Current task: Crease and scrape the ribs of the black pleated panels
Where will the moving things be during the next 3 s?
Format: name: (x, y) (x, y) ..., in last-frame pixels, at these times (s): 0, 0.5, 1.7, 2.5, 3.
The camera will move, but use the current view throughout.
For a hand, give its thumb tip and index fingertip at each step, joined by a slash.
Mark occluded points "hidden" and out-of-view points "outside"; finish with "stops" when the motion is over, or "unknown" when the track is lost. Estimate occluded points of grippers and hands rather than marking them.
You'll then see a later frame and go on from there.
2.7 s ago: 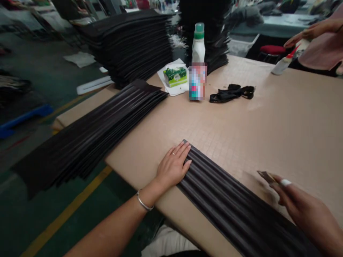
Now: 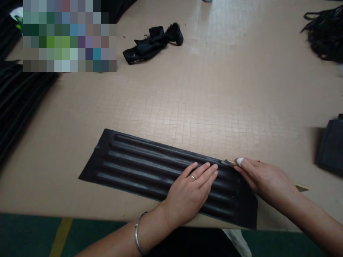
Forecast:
black ribbed panel: (169, 175) (172, 176) (171, 175) (183, 181) (186, 185)
wooden-handled scraper: (264, 175) (257, 171) (281, 181) (245, 183) hidden
left hand: (211, 188)/(219, 175) (209, 188)/(220, 174) (208, 187)/(217, 174) (169, 161)/(176, 152) (189, 179)/(197, 165)
right hand: (235, 170)/(237, 168) (236, 170)/(234, 171) (268, 190)/(272, 185) (233, 179)/(234, 171) unknown

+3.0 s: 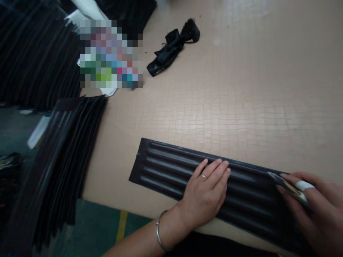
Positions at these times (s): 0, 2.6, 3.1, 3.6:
black ribbed panel: (222, 193) (206, 181) (201, 183) (189, 182)
wooden-handled scraper: hidden (275, 197) (237, 179) (207, 164)
left hand: (225, 186)/(233, 171) (187, 159)/(192, 151) (169, 161)/(173, 150) (150, 162)/(155, 153)

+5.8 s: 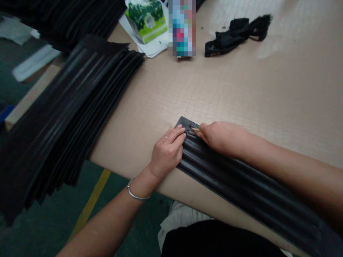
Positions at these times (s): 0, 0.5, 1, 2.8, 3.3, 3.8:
wooden-handled scraper: (214, 138) (238, 158) (264, 180) hidden hidden (255, 188)
left hand: (179, 142)/(189, 137) (179, 142)/(189, 137) (181, 143)/(190, 131) (183, 135)/(189, 122) (183, 134)/(189, 121) (184, 137)/(190, 121)

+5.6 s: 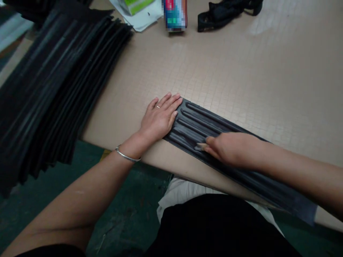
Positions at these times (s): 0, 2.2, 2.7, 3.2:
black ribbed panel: (230, 150) (241, 152) (229, 145) (238, 155)
wooden-handled scraper: hidden hidden (298, 208) (317, 197)

